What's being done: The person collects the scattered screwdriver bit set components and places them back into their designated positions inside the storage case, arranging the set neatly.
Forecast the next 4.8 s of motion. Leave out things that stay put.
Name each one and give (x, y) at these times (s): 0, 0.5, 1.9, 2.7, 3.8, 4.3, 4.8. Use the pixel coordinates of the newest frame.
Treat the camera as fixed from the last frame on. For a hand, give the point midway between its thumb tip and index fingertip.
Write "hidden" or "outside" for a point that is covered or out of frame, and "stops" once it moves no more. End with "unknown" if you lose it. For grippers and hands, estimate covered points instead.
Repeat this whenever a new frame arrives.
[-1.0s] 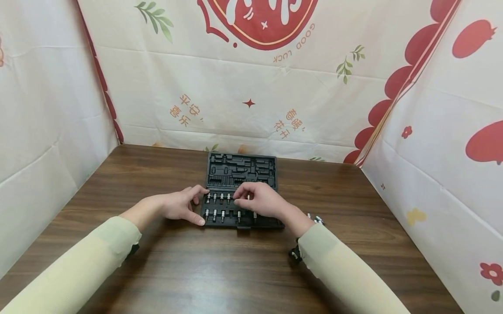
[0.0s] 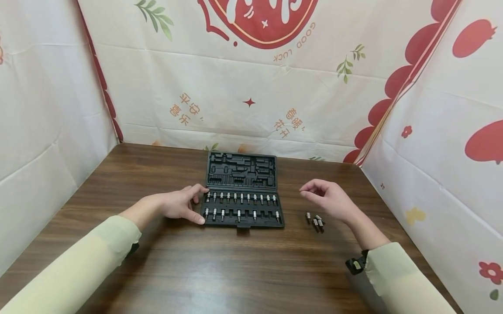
silver socket screwdriver bit: (319, 218) (319, 218) (324, 217) (324, 205) (298, 187) (277, 182) (257, 188)
right hand: (309, 194) (324, 206) (332, 218) (332, 206) (305, 188) (285, 184) (264, 189)

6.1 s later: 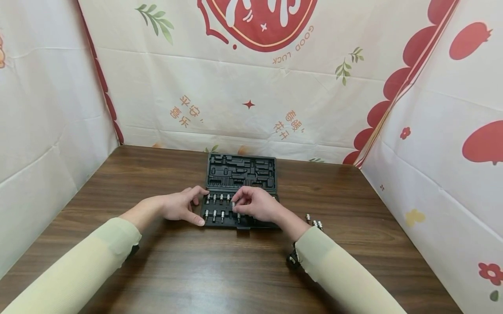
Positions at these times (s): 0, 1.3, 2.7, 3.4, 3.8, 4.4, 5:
silver socket screwdriver bit: (320, 225) (320, 225) (320, 225) (320, 225) (320, 224) (321, 222) (326, 217)
right hand: (241, 207) (240, 215) (283, 197) (318, 210) (325, 221) (328, 225) (331, 218)

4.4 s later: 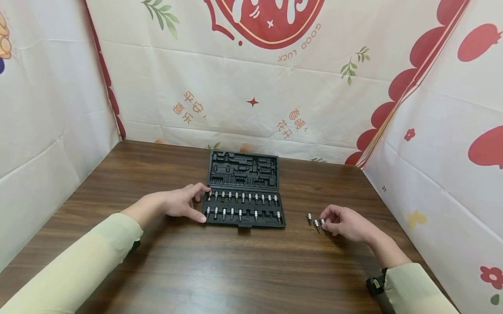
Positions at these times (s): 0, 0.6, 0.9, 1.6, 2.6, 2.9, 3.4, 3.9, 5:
silver socket screwdriver bit: (323, 222) (329, 217) (327, 209) (309, 197) (280, 188) (271, 192) (256, 199) (249, 210) (248, 213)
right hand: (330, 225) (333, 219) (331, 212) (315, 199) (287, 193) (278, 195) (264, 202) (257, 213) (258, 213)

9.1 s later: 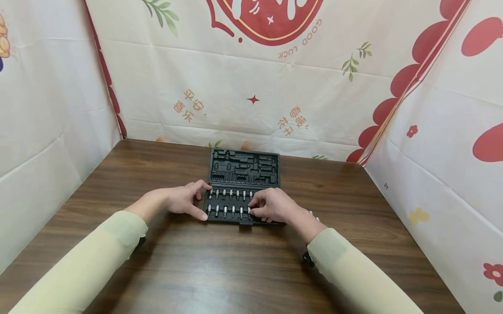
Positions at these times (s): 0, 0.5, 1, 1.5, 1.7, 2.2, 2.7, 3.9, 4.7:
silver socket screwdriver bit: (317, 220) (317, 220) (317, 220) (317, 220) (317, 220) (317, 220) (318, 220) (323, 219) (323, 206)
right hand: (258, 211) (257, 210) (257, 210) (264, 206) (277, 198) (314, 200) (326, 219) (330, 221) (330, 206)

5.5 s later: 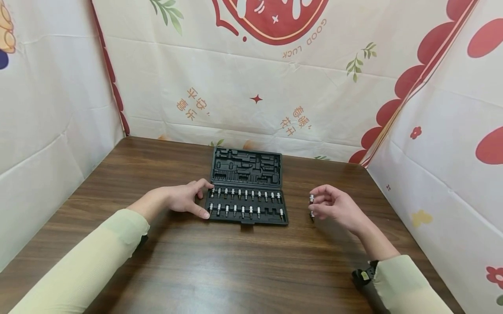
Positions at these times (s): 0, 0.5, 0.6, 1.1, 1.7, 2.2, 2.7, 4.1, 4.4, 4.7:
silver socket screwdriver bit: (312, 199) (299, 198) (296, 198) (282, 199) (273, 203) (267, 210) stops
right hand: (319, 201) (306, 199) (303, 199) (290, 200) (281, 204) (276, 210) stops

